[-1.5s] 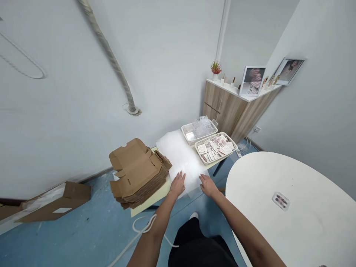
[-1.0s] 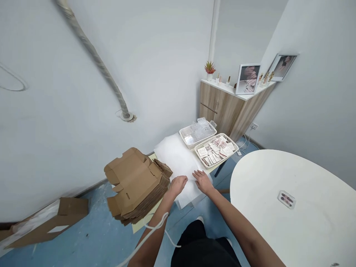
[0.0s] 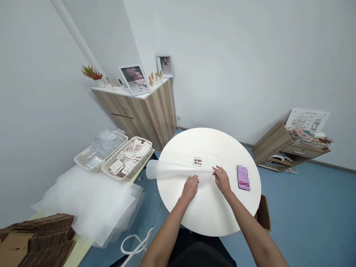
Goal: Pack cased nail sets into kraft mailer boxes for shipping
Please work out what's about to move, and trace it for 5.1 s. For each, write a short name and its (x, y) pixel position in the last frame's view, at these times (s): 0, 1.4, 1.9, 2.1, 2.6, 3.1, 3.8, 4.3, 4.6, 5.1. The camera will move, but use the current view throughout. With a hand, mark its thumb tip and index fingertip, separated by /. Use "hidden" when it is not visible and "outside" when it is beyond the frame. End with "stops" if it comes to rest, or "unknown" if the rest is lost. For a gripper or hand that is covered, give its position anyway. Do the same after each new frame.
white foam wrapping sheet: (184, 169) (180, 175) (184, 167) (184, 167) (184, 167) (184, 167) (182, 180) (180, 173) (180, 168) (182, 165)
clear case of press-on nails: (197, 162) (197, 162) (197, 162) (197, 162) (196, 162) (182, 178) (183, 179) (183, 179) (183, 179) hidden
left hand: (195, 185)/(200, 184) (184, 189)/(181, 175) (188, 194)/(187, 175) (188, 195)/(187, 174) (185, 193)/(186, 181) (182, 207)/(181, 192) (174, 204)/(180, 196) (171, 177)/(173, 176) (172, 174)/(175, 168) (181, 184)/(184, 172)
right hand: (218, 175)/(211, 174) (185, 186)/(184, 176) (190, 184)/(191, 174) (197, 171)/(196, 160) (197, 166)/(196, 157) (186, 182)/(181, 174) (194, 203)/(191, 198) (193, 171)/(192, 173) (192, 168)/(192, 170) (188, 173)/(186, 169)

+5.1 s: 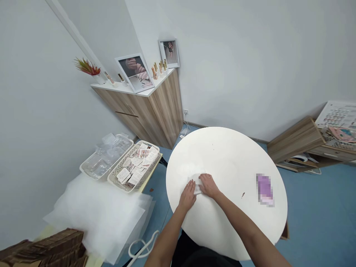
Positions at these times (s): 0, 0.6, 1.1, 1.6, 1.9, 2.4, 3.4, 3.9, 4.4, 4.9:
white foam wrapping sheet: (196, 182) (201, 196) (200, 204) (198, 201) (198, 201) (199, 203) (198, 192) (192, 192) (190, 194) (194, 192)
left hand: (193, 195)/(196, 182) (196, 204)/(201, 193) (193, 202)/(192, 203) (187, 203)/(188, 191) (193, 206)/(198, 193) (194, 205)/(198, 195) (194, 202)/(199, 189) (194, 202)/(199, 190) (182, 196)/(177, 193) (190, 194)/(191, 192)
right hand: (201, 184)/(199, 178) (207, 202)/(201, 194) (205, 202)/(205, 200) (203, 195)/(207, 189) (203, 201)/(198, 189) (204, 202)/(201, 195) (209, 190)/(212, 189) (203, 193)/(200, 189) (195, 206)/(196, 190) (196, 208)/(195, 191)

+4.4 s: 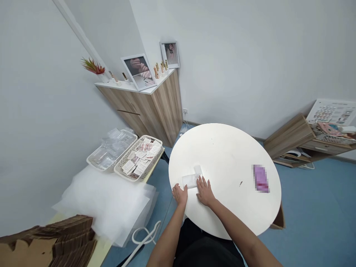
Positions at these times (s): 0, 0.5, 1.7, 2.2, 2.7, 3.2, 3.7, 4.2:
white foam wrapping sheet: (192, 179) (195, 178) (196, 174) (197, 171) (194, 168) (195, 166) (198, 167) (198, 169)
left hand: (184, 185)/(180, 183) (192, 183)/(192, 181) (197, 188)/(199, 176) (196, 176)/(198, 171) (197, 181)/(198, 171) (194, 181)/(198, 169) (182, 189)/(185, 183) outside
right hand: (197, 194)/(197, 180) (197, 195)/(196, 180) (204, 184)/(198, 179) (199, 176)/(198, 173) (197, 163)/(197, 162) (201, 178)/(195, 169) (199, 176)/(194, 171) (147, 211)/(141, 209)

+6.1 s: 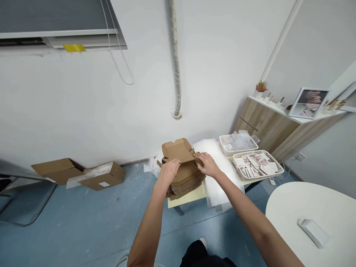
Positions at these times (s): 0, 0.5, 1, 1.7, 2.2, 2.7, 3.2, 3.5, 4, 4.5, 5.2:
kraft mailer box: (181, 157) (263, 169) outside outside outside outside outside outside outside outside outside
left hand: (179, 164)/(179, 168) (262, 176)/(266, 179) outside outside outside outside outside outside outside outside outside
right hand: (199, 163)/(195, 159) (305, 189)/(293, 184) outside outside outside outside outside outside outside outside outside

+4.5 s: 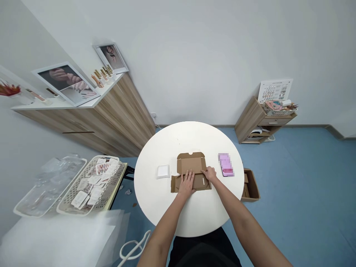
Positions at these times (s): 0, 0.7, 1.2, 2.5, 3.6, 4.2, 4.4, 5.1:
left hand: (194, 188)/(195, 171) (195, 189)/(194, 170) (196, 191)/(195, 172) (195, 193)/(194, 173) (173, 193)/(170, 178) (181, 186)/(177, 176) (181, 186)/(180, 185) (172, 178)/(172, 176)
right hand: (202, 171)/(203, 172) (213, 181)/(206, 174) (209, 178)/(208, 178) (195, 192)/(194, 172) (193, 186)/(188, 175) (193, 187)/(188, 175) (193, 188)/(187, 175) (198, 196)/(190, 173)

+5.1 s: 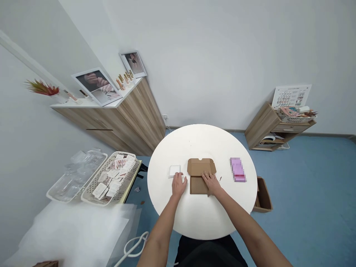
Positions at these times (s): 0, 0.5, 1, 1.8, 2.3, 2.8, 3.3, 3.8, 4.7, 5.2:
white foam wrapping sheet: (175, 171) (177, 170) (186, 164) (201, 183) (201, 182) (201, 184) (201, 184) (201, 184) hidden hidden
kraft mailer box: (201, 176) (200, 175) (200, 175) (200, 174) (200, 172) (199, 172) (201, 174) (203, 184) (203, 187) (203, 181)
left hand: (184, 178)/(184, 175) (174, 176)/(178, 165) (183, 171)/(186, 162) (201, 188)/(204, 183) (203, 192)/(204, 182) (188, 161)/(185, 157) (191, 167)/(190, 161) (190, 188)/(194, 179) (193, 201)/(194, 186) (191, 188)/(191, 179)

